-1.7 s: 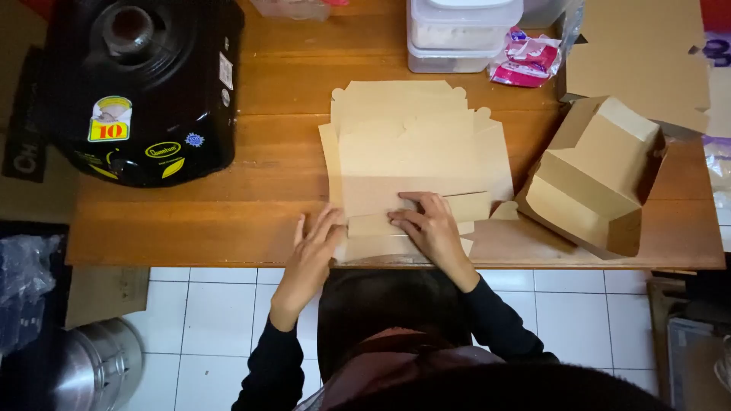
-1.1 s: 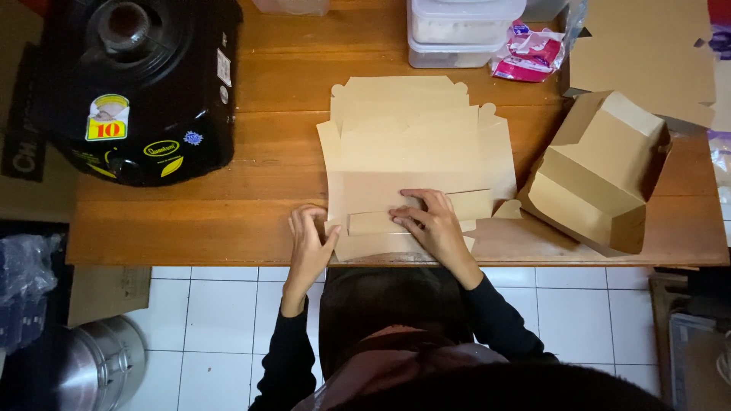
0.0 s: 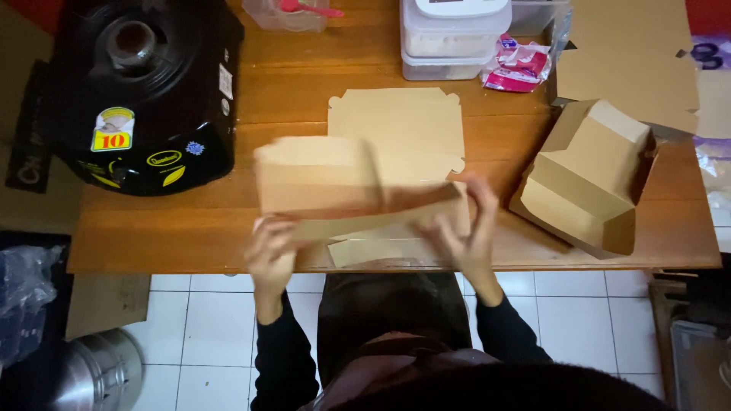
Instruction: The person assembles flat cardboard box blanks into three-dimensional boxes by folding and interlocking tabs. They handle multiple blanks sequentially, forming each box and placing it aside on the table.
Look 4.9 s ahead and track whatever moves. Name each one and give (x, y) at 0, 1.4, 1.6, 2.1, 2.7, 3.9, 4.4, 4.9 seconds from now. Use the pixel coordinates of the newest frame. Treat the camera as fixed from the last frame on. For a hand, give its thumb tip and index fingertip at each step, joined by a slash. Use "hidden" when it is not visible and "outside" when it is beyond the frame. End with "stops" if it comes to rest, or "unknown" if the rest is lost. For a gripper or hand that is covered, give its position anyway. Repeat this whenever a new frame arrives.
brown cardboard box blank: (356, 196) (360, 194) (359, 191) (377, 185) (388, 183) (406, 176) stops
left hand: (307, 230)/(302, 240) (406, 215)/(402, 190) (397, 216)/(405, 193) (382, 253)/(378, 223) (392, 206)/(384, 193) (371, 222)/(366, 213) (343, 233)/(343, 214) (337, 252)/(336, 253)
right hand: (438, 216)/(477, 180) (439, 212)/(456, 191) (436, 212)/(449, 201) (411, 212)/(416, 184) (403, 228)/(400, 211) (390, 234)/(399, 211) (370, 216)/(371, 211) (368, 228)/(373, 220)

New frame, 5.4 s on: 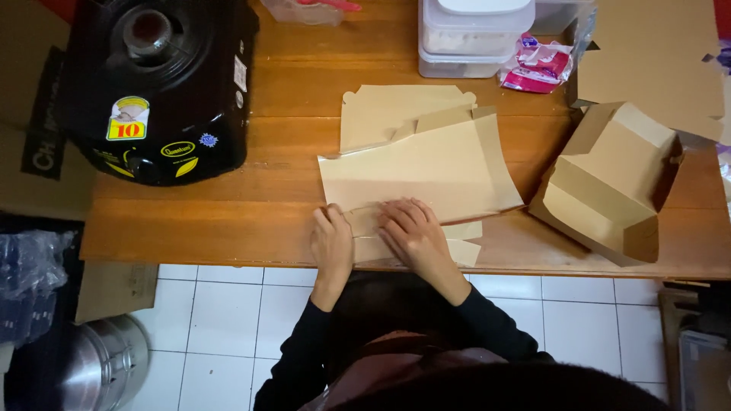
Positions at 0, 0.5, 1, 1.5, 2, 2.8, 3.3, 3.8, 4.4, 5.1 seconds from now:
brown cardboard box blank: (419, 174) (420, 174) (418, 174) (419, 174) (406, 178) (360, 154) (357, 151) (344, 152) (323, 113) (374, 155)
left hand: (338, 218)/(330, 211) (335, 219)/(335, 218) (351, 232)/(334, 240) (351, 231)/(335, 237) (334, 239)/(326, 246) (365, 232)/(361, 237) (382, 237)/(386, 234) (380, 198)/(368, 188) (358, 205)/(361, 197) (403, 214)/(405, 224)
right hand: (376, 228)/(382, 223) (376, 227)/(369, 216) (377, 225)/(370, 216) (378, 224)/(371, 216) (364, 242)/(366, 244) (391, 230)/(403, 230) (397, 207)/(397, 211) (376, 220)/(373, 217) (380, 245)/(377, 227) (415, 215)/(423, 223)

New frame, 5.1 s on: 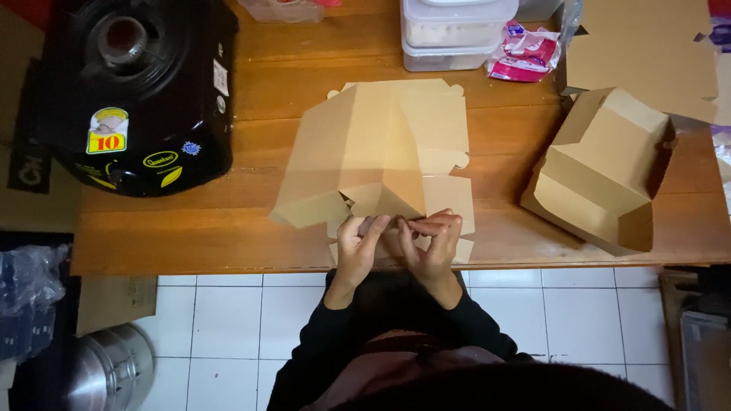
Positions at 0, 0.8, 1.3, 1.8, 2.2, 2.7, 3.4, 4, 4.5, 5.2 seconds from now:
brown cardboard box blank: (356, 158) (346, 154) (343, 151) (350, 139) (356, 137) (357, 152) (346, 191) (354, 157) (341, 177) (339, 196)
left hand: (389, 216)/(393, 226) (382, 214)/(369, 243) (390, 220)/(387, 244) (389, 217)/(383, 216) (386, 219)/(382, 207) (382, 229)/(381, 215) (351, 196)/(342, 170) (384, 239)/(410, 209) (402, 218)/(403, 217) (373, 207)/(375, 200)
right hand: (402, 217)/(410, 225) (389, 216)/(431, 200) (396, 212)/(411, 218) (406, 206)/(420, 215) (407, 202)/(420, 214) (409, 208)/(426, 212) (374, 250)/(422, 171) (433, 187)/(431, 169) (427, 189)/(417, 186) (392, 219)/(399, 174)

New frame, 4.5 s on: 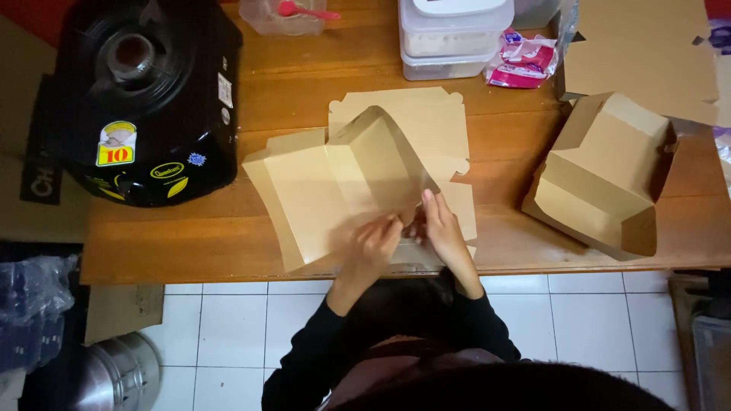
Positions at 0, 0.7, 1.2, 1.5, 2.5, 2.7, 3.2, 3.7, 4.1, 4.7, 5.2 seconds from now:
brown cardboard box blank: (343, 185) (340, 203) (340, 201) (339, 197) (329, 189) (328, 189) (325, 186) (328, 185) (330, 184) (334, 182) (340, 179)
left hand: (403, 224)/(404, 224) (375, 214)/(376, 207) (379, 211)/(384, 207) (376, 215)/(377, 218) (375, 206)/(374, 205) (369, 204)/(369, 205) stops
right hand: (428, 195)/(418, 192) (393, 225)/(399, 181) (397, 204)/(420, 182) (392, 204)/(419, 186) (392, 200)/(408, 194) (384, 202)/(401, 199) (387, 194)/(407, 181) (378, 201)/(403, 192) (386, 200)/(383, 200) (389, 194)/(410, 188) (394, 197)/(399, 199)

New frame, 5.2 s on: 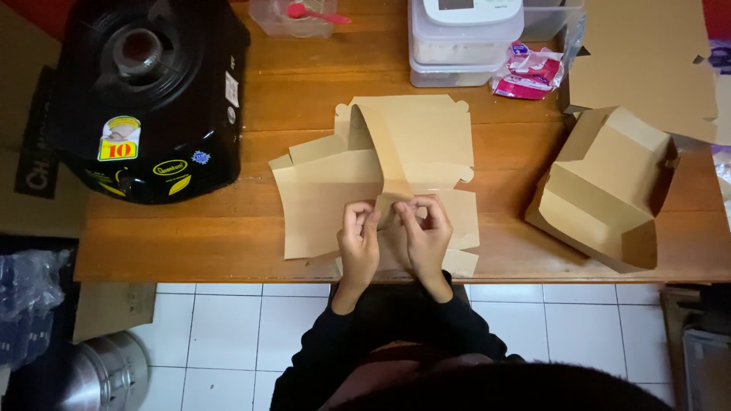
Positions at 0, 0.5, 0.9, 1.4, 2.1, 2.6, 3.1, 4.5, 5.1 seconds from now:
brown cardboard box blank: (345, 183) (343, 182) (348, 180) (352, 174) (364, 162) (365, 159) (367, 160) (375, 161) (364, 158)
left hand: (372, 210)/(371, 214) (371, 209)/(367, 214) (373, 206)/(373, 215) (370, 203)/(369, 205) (356, 221)/(345, 199) (358, 215)/(347, 192) (366, 216)/(353, 188) (391, 229)/(378, 233) (389, 235)/(393, 242)
right hand: (399, 202)/(404, 204) (381, 206)/(392, 211) (389, 202)/(394, 197) (393, 205)/(404, 198) (390, 217)/(406, 221) (384, 217)/(399, 221) (389, 218)/(404, 217) (404, 228)/(410, 229) (411, 212)/(411, 214)

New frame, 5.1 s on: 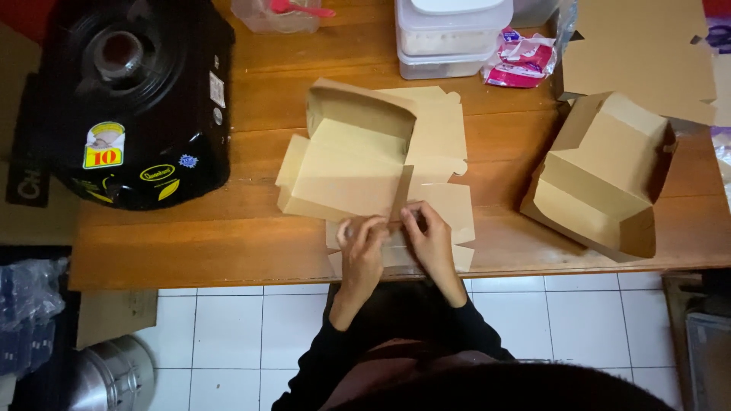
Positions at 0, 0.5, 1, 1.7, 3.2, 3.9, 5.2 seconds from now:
brown cardboard box blank: (352, 155) (349, 159) (347, 158) (368, 135) (380, 131) stops
left hand: (381, 233)/(385, 240) (408, 247)/(387, 227) (374, 225)/(369, 233) (387, 200)/(378, 205) (381, 208)/(387, 210) (378, 209)/(385, 206) (373, 207)/(384, 198)
right hand: (402, 209)/(403, 211) (392, 207)/(399, 204) (404, 213)/(408, 202) (401, 208)/(407, 209) (388, 212)/(393, 212) (385, 207)/(387, 205) (381, 205)/(378, 204)

